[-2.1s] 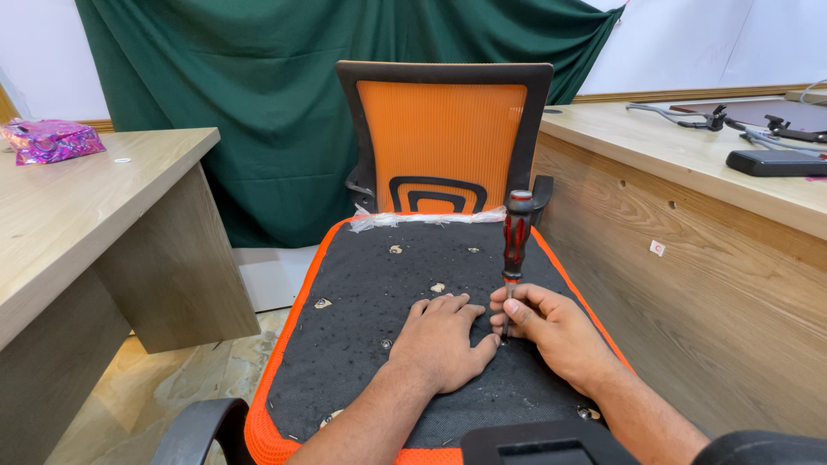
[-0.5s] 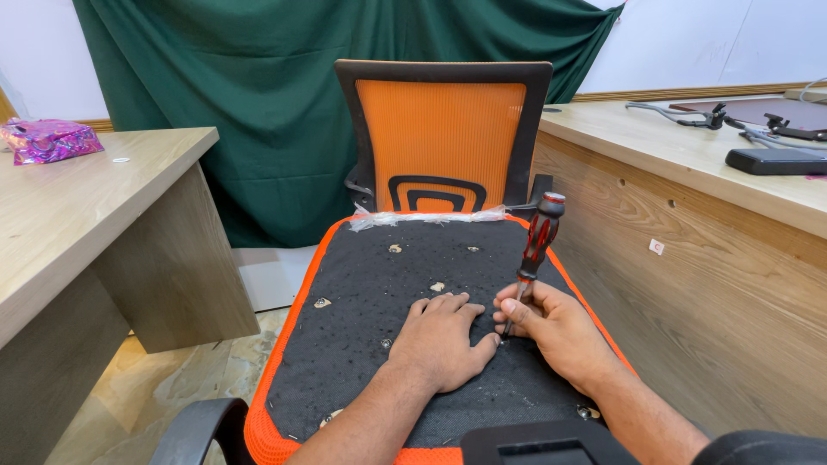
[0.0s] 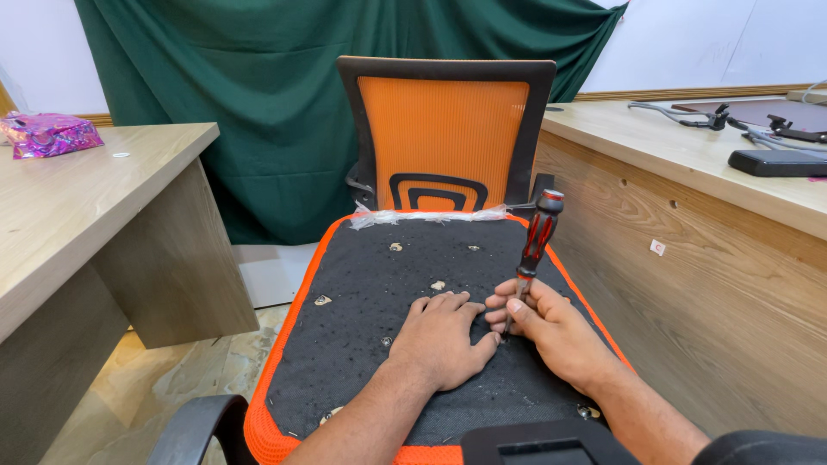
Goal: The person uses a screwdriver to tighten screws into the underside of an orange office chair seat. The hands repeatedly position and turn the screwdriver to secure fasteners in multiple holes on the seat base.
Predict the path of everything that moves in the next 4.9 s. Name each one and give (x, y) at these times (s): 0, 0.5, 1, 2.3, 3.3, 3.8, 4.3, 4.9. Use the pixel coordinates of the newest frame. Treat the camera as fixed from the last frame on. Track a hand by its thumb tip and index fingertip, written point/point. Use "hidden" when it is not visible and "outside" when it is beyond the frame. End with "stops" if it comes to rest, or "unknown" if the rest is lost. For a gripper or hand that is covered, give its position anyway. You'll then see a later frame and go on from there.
right hand: (514, 302)/(500, 295) (521, 300)/(501, 290) (516, 298)/(497, 298) (510, 299)/(495, 302) (503, 302)/(504, 306) (496, 307)/(494, 307) (499, 309)/(494, 303) (510, 304)/(496, 299)

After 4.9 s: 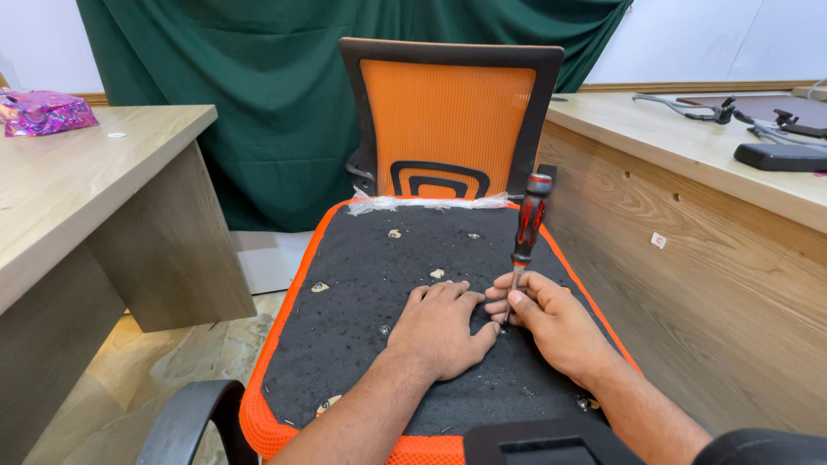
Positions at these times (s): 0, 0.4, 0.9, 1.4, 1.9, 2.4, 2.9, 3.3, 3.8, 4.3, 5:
red and black screwdriver: (525, 243) (520, 240) (527, 246) (490, 256) (521, 246) (512, 245) (518, 243) stops

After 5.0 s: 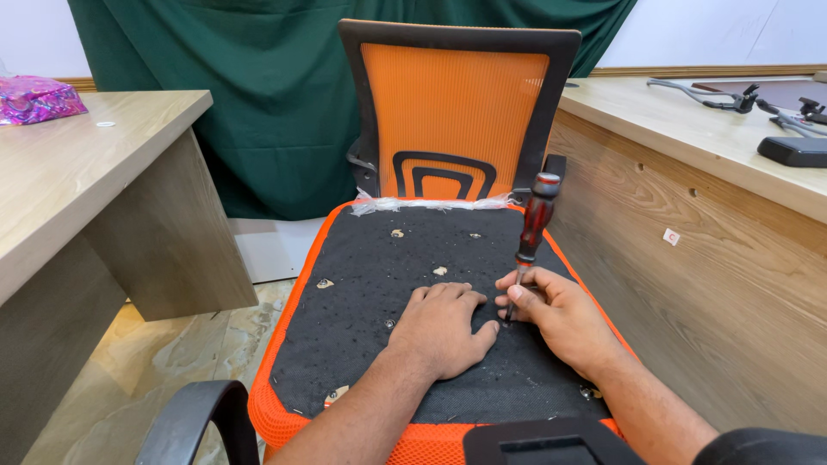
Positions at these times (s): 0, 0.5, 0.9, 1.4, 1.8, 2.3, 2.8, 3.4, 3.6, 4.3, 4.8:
red and black screwdriver: (530, 242) (532, 237) (531, 241) (522, 240) (527, 240) (530, 237) (530, 240) (542, 241) (538, 241) (546, 241) (547, 243)

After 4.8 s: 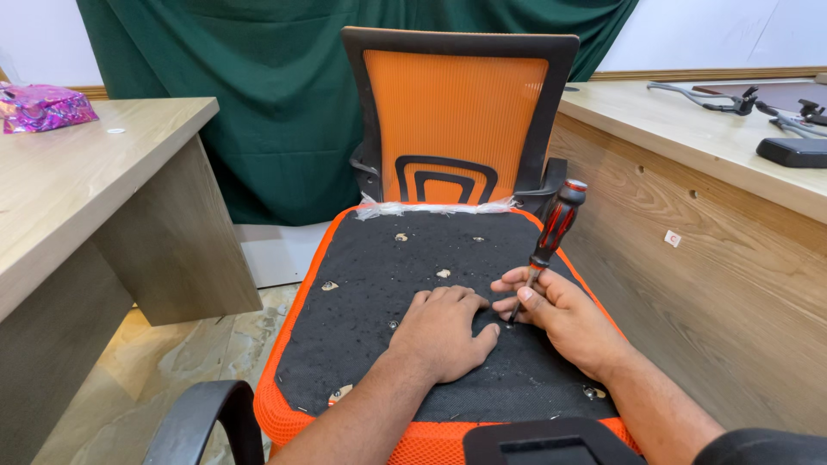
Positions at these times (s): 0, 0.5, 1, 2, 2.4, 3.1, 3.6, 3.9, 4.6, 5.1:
red and black screwdriver: (547, 245) (534, 244) (524, 244) (542, 242) (539, 241) (530, 242) (532, 240) (535, 243) (538, 243) (542, 243)

